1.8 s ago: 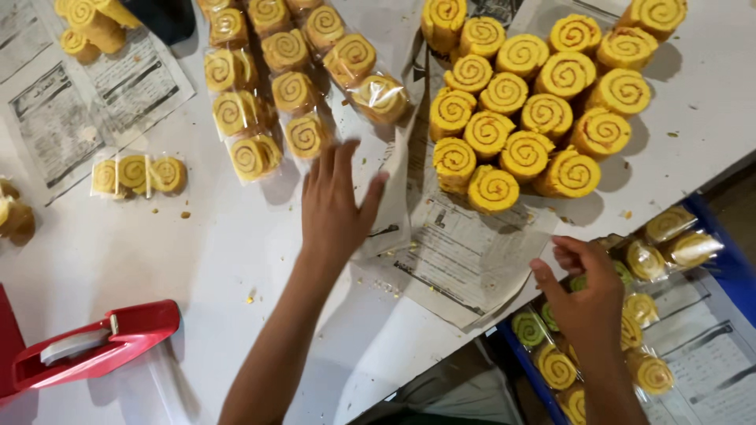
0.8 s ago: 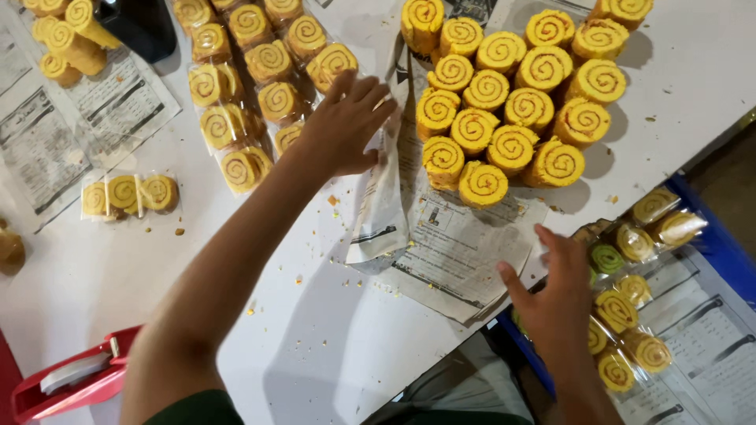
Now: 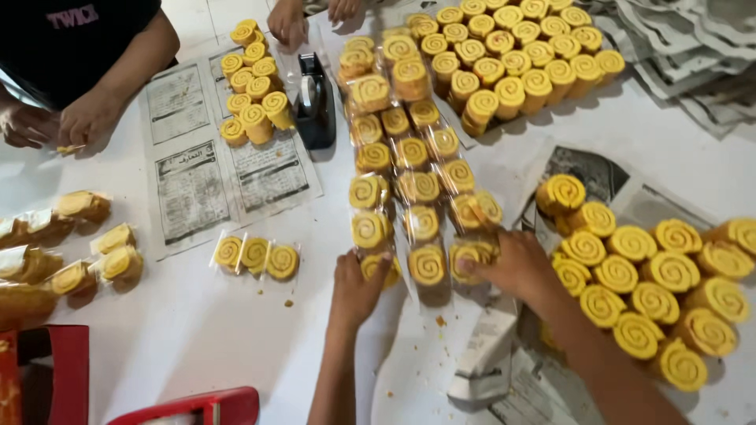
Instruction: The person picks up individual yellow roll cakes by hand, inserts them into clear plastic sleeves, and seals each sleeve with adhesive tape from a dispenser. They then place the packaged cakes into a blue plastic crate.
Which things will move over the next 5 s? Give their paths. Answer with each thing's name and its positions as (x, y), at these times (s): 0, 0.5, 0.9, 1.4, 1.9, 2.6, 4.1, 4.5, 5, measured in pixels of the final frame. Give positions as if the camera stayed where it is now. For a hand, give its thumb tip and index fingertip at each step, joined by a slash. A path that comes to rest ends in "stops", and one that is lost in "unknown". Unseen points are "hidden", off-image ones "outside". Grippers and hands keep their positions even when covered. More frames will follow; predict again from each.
stack of wrapped yellow roll cakes: (471, 259) (455, 262) (453, 273) (508, 313) outside outside outside outside outside
stack of wrapped yellow roll cakes: (428, 264) (420, 262) (420, 290) stops
stack of wrapped yellow roll cakes: (379, 269) (390, 270) (388, 305) (387, 293) stops
left hand: (394, 256)/(368, 255) (418, 272)/(375, 253) (405, 312)/(362, 248) (414, 313)/(369, 263) outside outside outside outside (443, 423)/(409, 378)
right hand: (459, 267)/(491, 238) (436, 285)/(463, 241) (440, 294)/(463, 239) (527, 308)/(492, 262) outside outside outside outside outside

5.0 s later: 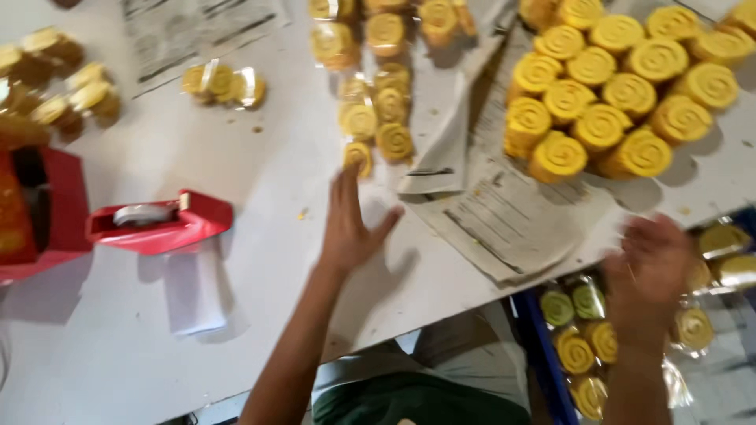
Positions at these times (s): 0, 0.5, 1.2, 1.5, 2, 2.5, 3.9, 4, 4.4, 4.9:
stack of wrapped yellow roll cakes: (393, 112) (392, 107) (394, 83) (393, 82) (388, 91) (396, 105) (741, 318) (740, 314) (736, 316) (724, 307)
stack of wrapped yellow roll cakes: (357, 122) (359, 117) (358, 91) (355, 95) (357, 103) (345, 111) (675, 337) (674, 332) (677, 325) (680, 323)
left hand: (402, 213)/(368, 167) (363, 155)/(347, 142) (363, 104)/(333, 85) (362, 102)/(326, 83) (370, 101)/(334, 70) (322, 92)/(328, 81) (709, 337)/(697, 313) (708, 330)/(693, 309) (708, 320)/(693, 302) (708, 315)/(698, 288)
right hand: (607, 252)/(648, 220) (384, 151)/(397, 96) (377, 110)/(411, 59) (376, 111)/(401, 71) (374, 111)/(389, 52) (386, 92)/(392, 66) (743, 318)/outside (741, 314)/outside (746, 323)/outside (734, 325)/(754, 328)

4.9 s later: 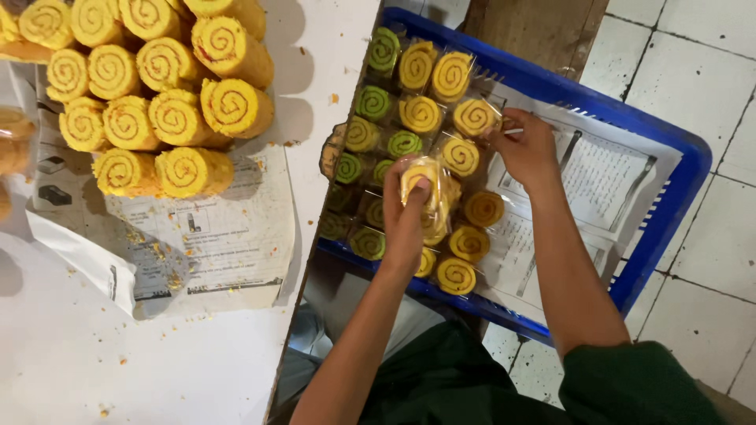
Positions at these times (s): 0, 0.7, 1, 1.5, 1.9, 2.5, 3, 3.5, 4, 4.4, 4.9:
stack of wrapped yellow roll cakes: (426, 195) (435, 180) (467, 171) (515, 172) (508, 168) (505, 174) (512, 175) (507, 171) (503, 176) stops
left hand: (422, 181)/(409, 158) (434, 173)/(416, 148) (471, 164)/(434, 137) (489, 158)/(460, 112) (486, 164)/(482, 133) (501, 137)/(504, 114) (500, 177)/(514, 156) (525, 135)/(508, 126) (443, 192)/(444, 150) (119, 278)/(10, 284) (90, 304)/(72, 294)
right hand: (488, 129)/(506, 112) (487, 102)/(495, 85) (513, 147)/(497, 119) (510, 180)/(515, 146) (502, 175)/(514, 136) (540, 160)/(529, 142) (513, 192)/(522, 147) (521, 168)/(527, 146) (526, 152)/(551, 126) (307, 290)/(271, 248) (262, 304)/(261, 300)

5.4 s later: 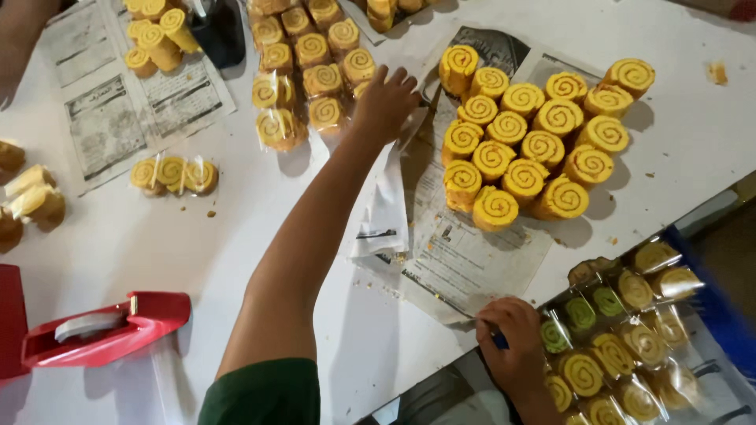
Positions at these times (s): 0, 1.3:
left hand: (396, 115)/(410, 97) (369, 206)/(370, 173)

